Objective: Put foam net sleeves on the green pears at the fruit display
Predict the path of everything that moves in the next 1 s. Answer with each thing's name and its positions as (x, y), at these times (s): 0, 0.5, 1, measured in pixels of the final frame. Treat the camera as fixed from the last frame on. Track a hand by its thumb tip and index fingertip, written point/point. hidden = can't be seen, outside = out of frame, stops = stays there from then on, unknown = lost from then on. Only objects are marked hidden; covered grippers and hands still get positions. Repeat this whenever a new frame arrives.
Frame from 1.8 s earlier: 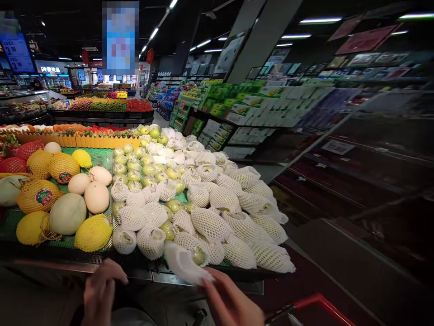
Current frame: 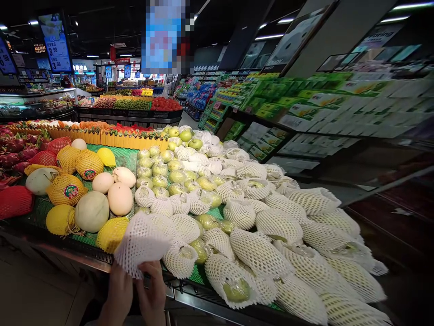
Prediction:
white foam net sleeve: (141, 244) (123, 241) (108, 240)
right hand: (139, 272)/(138, 272) (135, 255)/(129, 254) (144, 211)/(150, 214)

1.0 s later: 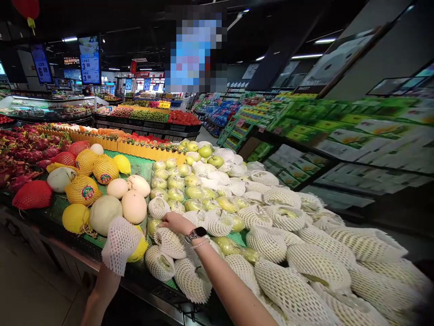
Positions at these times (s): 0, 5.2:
white foam net sleeve: (121, 244) (143, 264)
green pear in plastic wrap: (154, 226) (156, 255)
right hand: (157, 223)/(164, 226) (174, 271)/(176, 280)

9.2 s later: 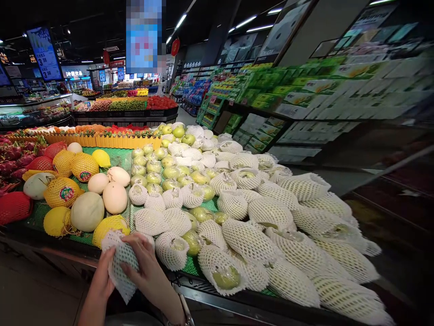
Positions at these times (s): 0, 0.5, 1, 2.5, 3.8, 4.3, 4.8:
white foam net sleeve: (122, 263) (124, 255) (144, 199) (150, 201) stops
green pear in plastic wrap: (124, 263) (128, 259) (147, 199) (151, 201) stops
left hand: (114, 244)/(119, 241) (113, 236)/(123, 234) (116, 217)/(104, 201) (134, 201)/(131, 189) (144, 240)/(149, 236) (169, 241)/(178, 236) (201, 223)/(204, 222)
right hand: (121, 264)/(119, 238) (118, 273)/(133, 238) (141, 208)/(150, 189) unknown

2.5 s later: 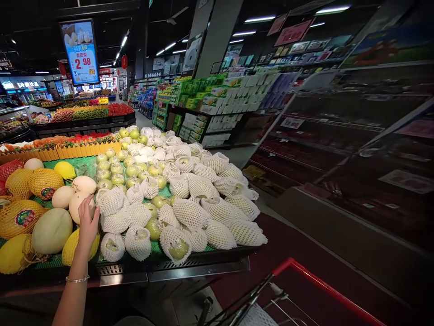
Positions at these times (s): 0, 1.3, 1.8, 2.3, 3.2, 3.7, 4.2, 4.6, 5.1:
white foam net sleeve: hidden hidden hidden (177, 196) (148, 208) (142, 212) (138, 215) (143, 218) (160, 210)
left hand: (97, 206)/(93, 196) (111, 242)/(116, 236) (132, 235)/(138, 227) (150, 210)/(152, 209) (139, 213)/(141, 205) (129, 207)/(131, 207) (128, 201)/(132, 204) (141, 210)/(143, 203) (126, 201)/(126, 196)

